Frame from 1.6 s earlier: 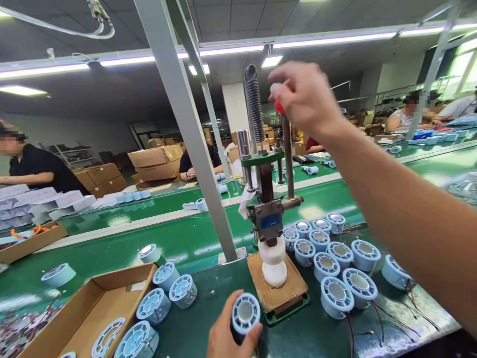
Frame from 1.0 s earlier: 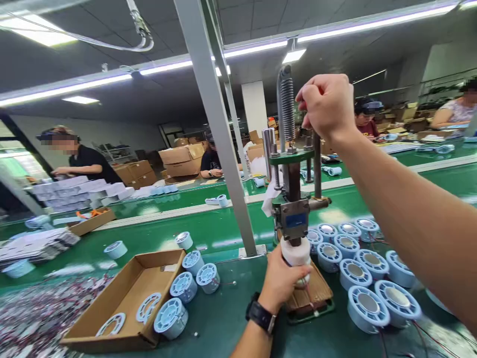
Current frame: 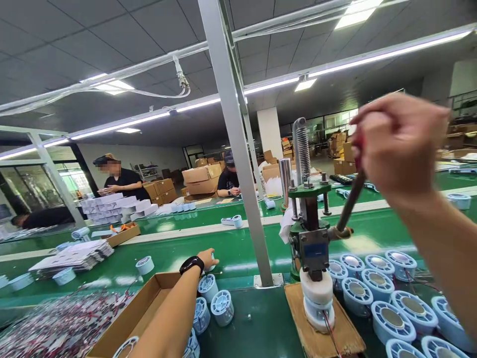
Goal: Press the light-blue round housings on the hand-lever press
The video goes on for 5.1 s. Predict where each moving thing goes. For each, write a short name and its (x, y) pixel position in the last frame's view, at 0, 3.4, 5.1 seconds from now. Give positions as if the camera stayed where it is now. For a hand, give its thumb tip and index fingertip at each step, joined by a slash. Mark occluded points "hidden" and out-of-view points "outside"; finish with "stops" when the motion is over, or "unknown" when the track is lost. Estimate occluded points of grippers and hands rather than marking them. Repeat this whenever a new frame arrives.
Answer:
press lever with red ball knob: (356, 189) (334, 175) (334, 175)
light-blue round housing with wires: (211, 263) outside outside
left hand: (222, 256)/(219, 252) outside/(256, 337) outside/(291, 338)
right hand: (354, 119)/(332, 129) outside/(297, 357) (335, 321)/(312, 277)

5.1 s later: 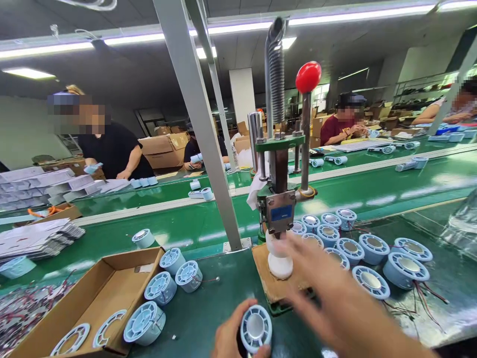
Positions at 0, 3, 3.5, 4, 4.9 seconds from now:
light-blue round housing with wires: (255, 331) (288, 265) hidden hidden hidden
light-blue round housing with wires: (143, 239) (143, 239) (143, 239) (143, 239) (190, 253)
light-blue ring cover with silver disc: (256, 326) (288, 260) hidden hidden hidden
light-blue slotted ring cover: (110, 328) (98, 340) (106, 333) (99, 331) (225, 258)
left hand: (256, 337)/(252, 297) (95, 351)/(109, 327) (121, 317)/(113, 318) (114, 299)/(104, 305) (208, 249)/(200, 244)
right hand: (291, 281)/(273, 245) (283, 273)/(293, 248) unknown

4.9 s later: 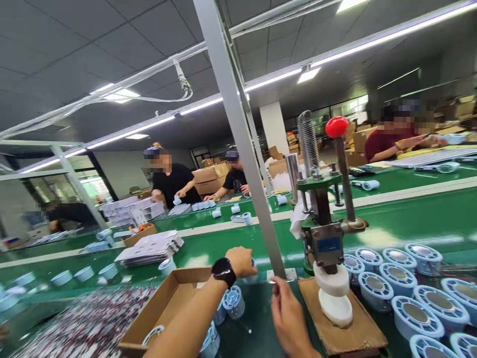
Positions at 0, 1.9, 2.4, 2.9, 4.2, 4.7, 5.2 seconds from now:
light-blue round housing with wires: (251, 266) outside outside (309, 332) (337, 308) (337, 308) (333, 297)
light-blue round housing with wires: (167, 266) (167, 266) (167, 266) (167, 266) (167, 266) (167, 266) (208, 261)
light-blue slotted ring cover: (274, 281) outside outside (306, 327) hidden hidden hidden
right hand: (276, 297)/(268, 281) outside/(317, 341) outside/(314, 348) (339, 95)/(324, 103) unknown

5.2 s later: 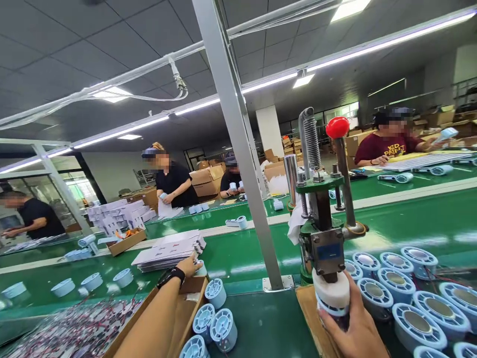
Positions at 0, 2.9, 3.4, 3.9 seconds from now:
light-blue round housing with wires: (200, 268) hidden outside hidden

